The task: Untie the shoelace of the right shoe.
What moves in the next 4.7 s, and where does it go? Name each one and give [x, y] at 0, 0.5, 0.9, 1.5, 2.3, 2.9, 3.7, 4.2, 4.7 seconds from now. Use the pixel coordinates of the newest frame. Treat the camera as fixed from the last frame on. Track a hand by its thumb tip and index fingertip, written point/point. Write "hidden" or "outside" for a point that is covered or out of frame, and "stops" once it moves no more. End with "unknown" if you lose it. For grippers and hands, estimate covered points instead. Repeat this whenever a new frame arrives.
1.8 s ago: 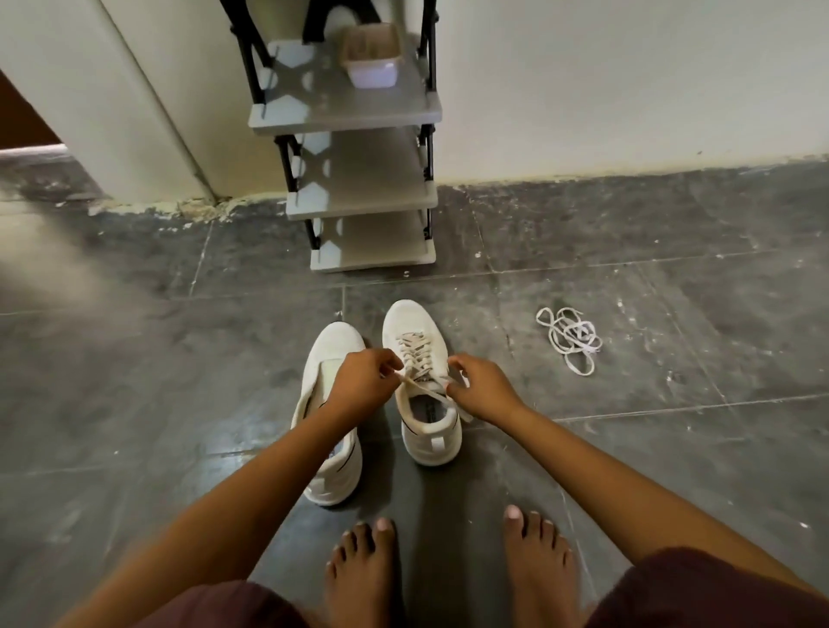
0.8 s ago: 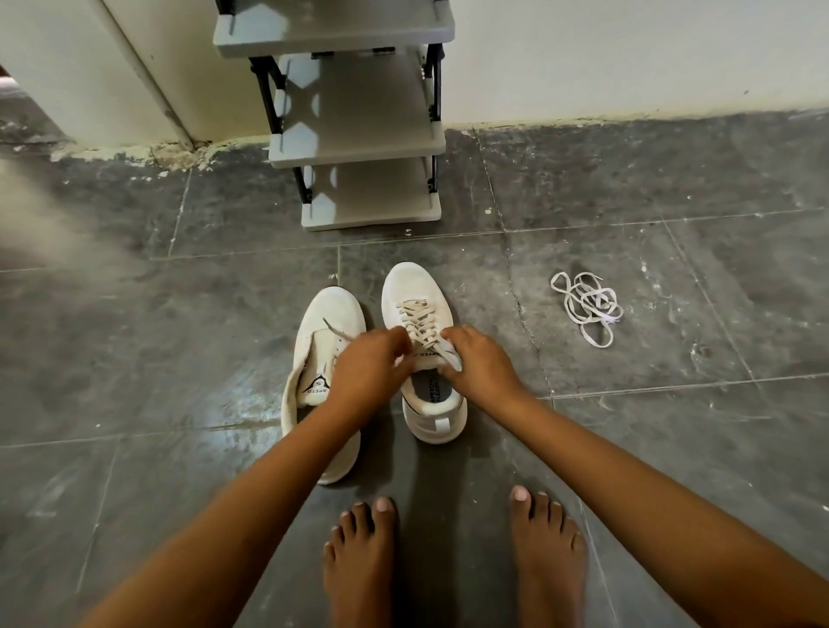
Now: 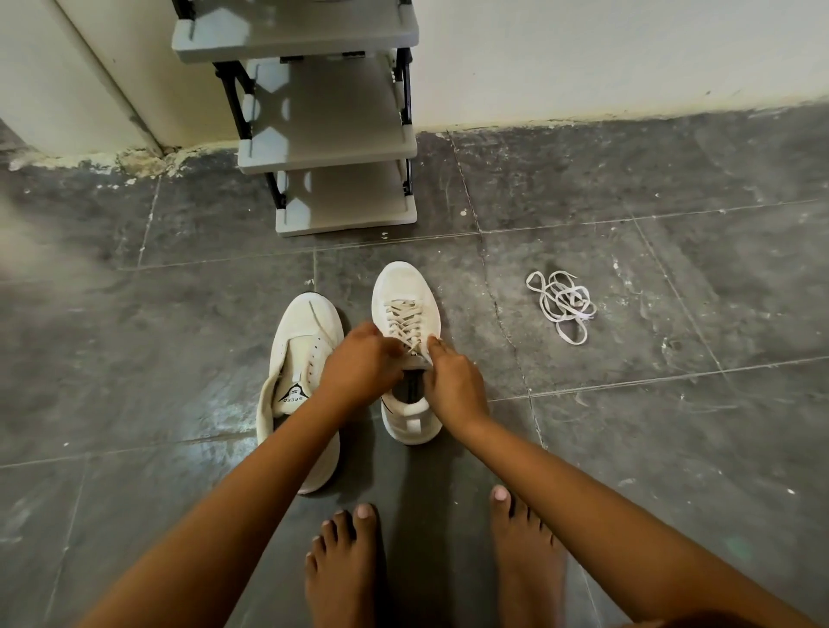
left hand: [402, 359]/[399, 345] [415, 343]/[413, 337] [410, 345]/[402, 345] [404, 347]/[397, 342] [427, 355]/[427, 359] [405, 356]/[398, 356] [399, 347]/[398, 335] [392, 361]/[381, 345] [394, 362]/[382, 361]
right hand: [434, 362]/[430, 333] [429, 364]/[422, 332] [429, 368]/[420, 334] [429, 366]/[420, 338] [424, 365]/[415, 350] [426, 369]/[412, 345] [427, 364]/[427, 326] [425, 376]/[411, 349] [393, 351]/[392, 346]

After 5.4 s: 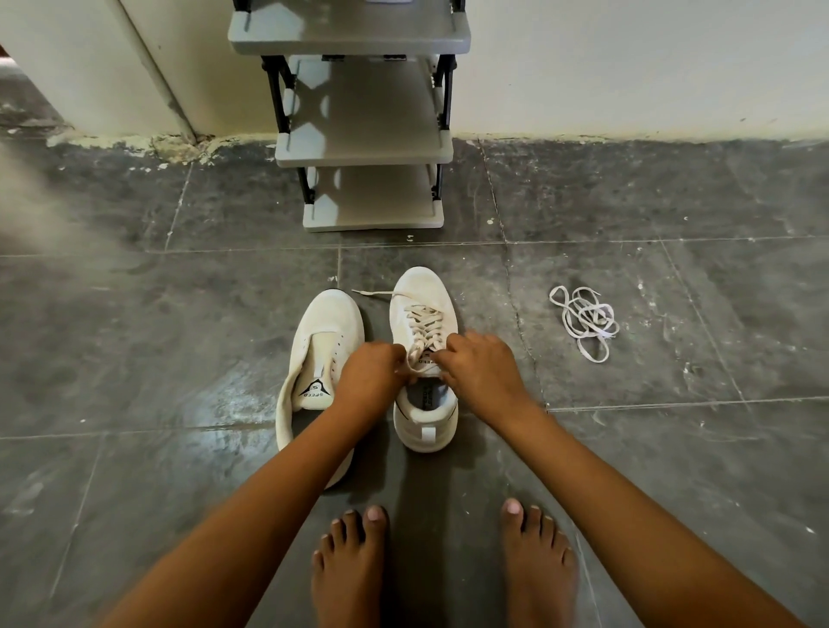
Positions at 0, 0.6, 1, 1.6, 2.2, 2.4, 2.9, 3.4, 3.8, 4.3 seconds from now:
right hand: [446, 383]/[441, 366] [440, 381]/[437, 362] [407, 318]/[405, 320] [415, 355]/[416, 349] [435, 353]/[433, 348] [413, 350]/[411, 349] [439, 367]/[434, 359] [447, 367]/[467, 340] [449, 364]/[458, 351] [442, 382]/[440, 358]

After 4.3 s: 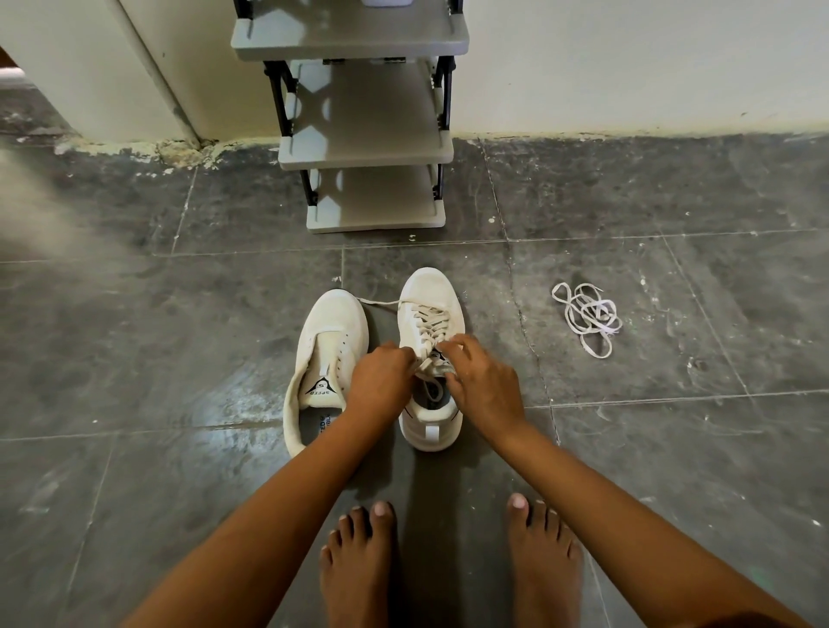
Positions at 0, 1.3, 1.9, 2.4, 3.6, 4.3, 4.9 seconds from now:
cream shoelace: [430, 339] [425, 315] [427, 326] [428, 326] [433, 324] [438, 324] [441, 326]
left hand: [411, 363]/[409, 357] [421, 366]/[412, 360] [431, 347]/[415, 331] [403, 339]/[395, 329] [438, 332]/[435, 330] [448, 316]/[447, 320] [461, 333]/[451, 339]
right hand: [446, 379]/[443, 356] [417, 287]/[415, 297] [436, 370]/[455, 325] [454, 364]/[457, 344] [448, 368]/[446, 326] [449, 374]/[447, 325] [441, 371]/[444, 330]

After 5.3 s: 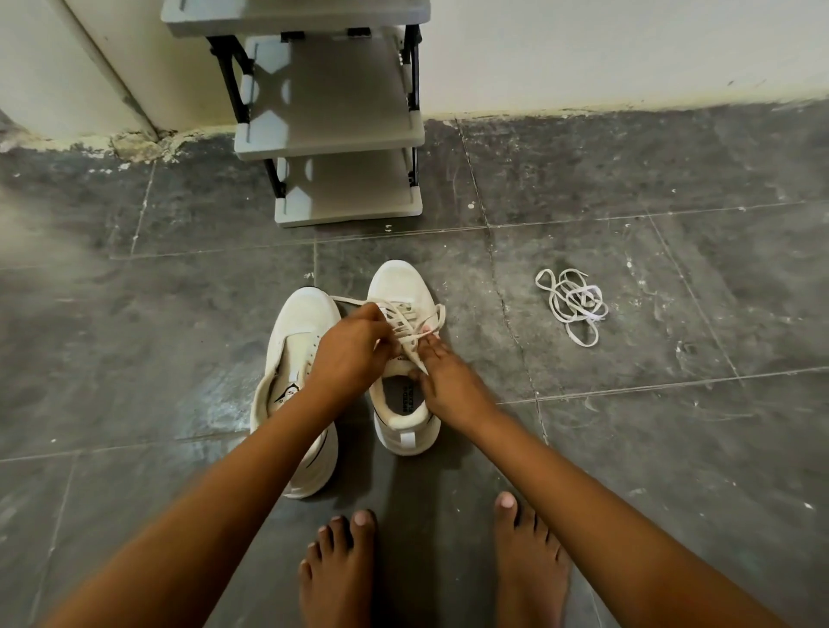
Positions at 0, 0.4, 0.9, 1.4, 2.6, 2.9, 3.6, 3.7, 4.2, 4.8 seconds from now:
left hand: [398, 347]/[391, 343] [397, 346]/[396, 321] [402, 343]/[399, 336] [391, 349]/[371, 311] [381, 350]/[374, 329] [386, 349]/[384, 336] [379, 352]/[372, 329] [380, 349]/[375, 326] [399, 367]/[395, 357] [388, 354]/[380, 327]

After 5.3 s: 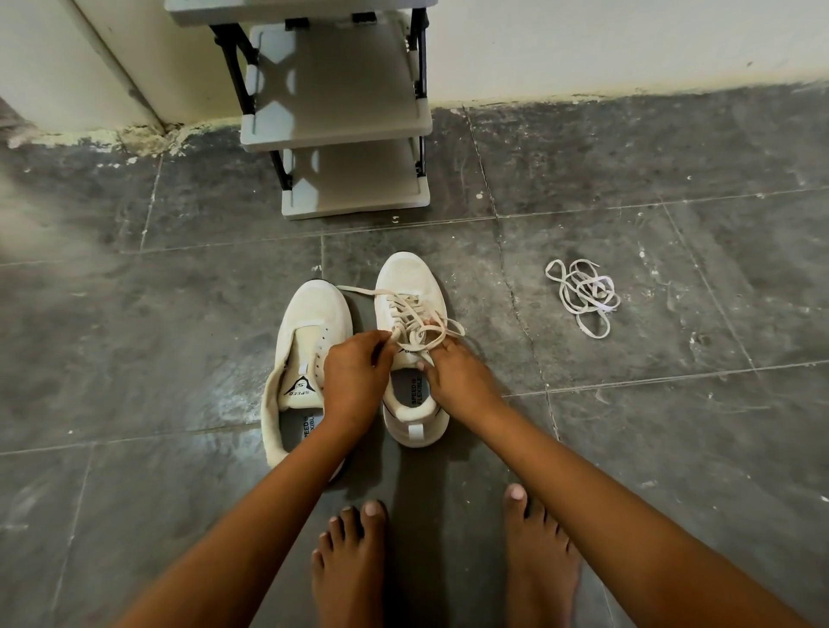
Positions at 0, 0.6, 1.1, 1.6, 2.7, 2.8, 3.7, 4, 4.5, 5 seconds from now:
cream shoelace: [414, 322] [418, 316] [408, 311] [404, 312] [396, 310] [395, 312] [399, 317] [400, 310] [394, 317] [408, 316]
left hand: [392, 338]/[386, 328] [402, 292]/[402, 285] [389, 333]/[380, 344] [380, 342]/[375, 340] [388, 339]/[384, 338] [387, 339]/[382, 339] [404, 349]/[402, 335] [408, 352]/[403, 338] [405, 350]/[401, 339] [398, 344]/[391, 334]
right hand: [420, 357]/[422, 328] [426, 359]/[419, 324] [436, 359]/[419, 332] [406, 346]/[405, 327] [389, 316]/[394, 313] [385, 323]/[387, 316] [419, 354]/[424, 342] [398, 319]/[407, 305] [373, 324]/[381, 318] [420, 350]/[444, 294]

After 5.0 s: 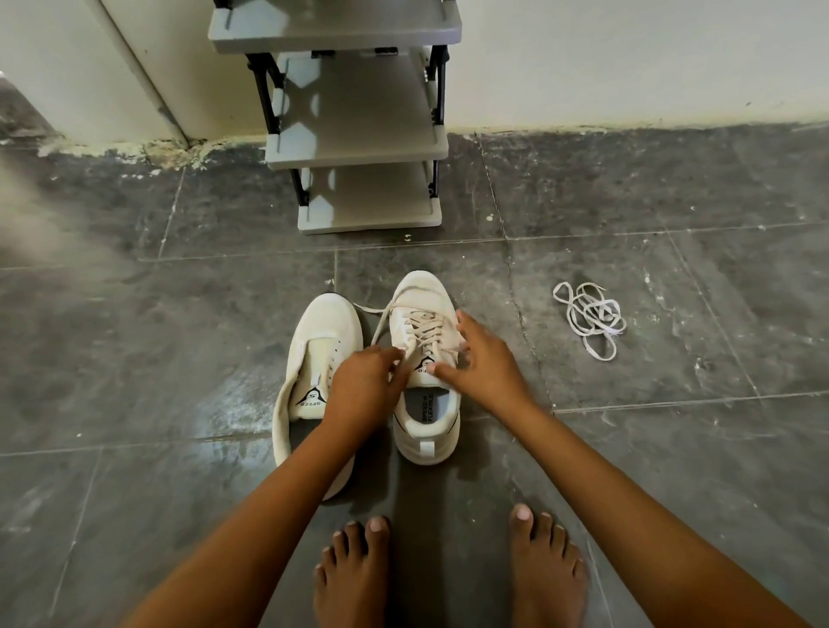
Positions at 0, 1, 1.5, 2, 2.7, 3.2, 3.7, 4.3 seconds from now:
cream shoelace: [420, 331] [442, 330] [442, 333] [435, 335] [434, 348] [446, 333] [435, 334] [431, 334]
left hand: [409, 359]/[403, 349] [435, 344]/[437, 339] [437, 323]/[431, 324] [431, 329]/[422, 325] [468, 270]/[464, 285] [454, 337]/[447, 337] [417, 344]/[411, 341] [417, 352]/[414, 337]
right hand: [430, 365]/[455, 311] [445, 379]/[441, 341] [436, 379]/[437, 340] [436, 378]/[434, 341] [430, 376]/[433, 340] [438, 379]/[431, 344] [436, 379]/[431, 344] [430, 375]/[431, 345]

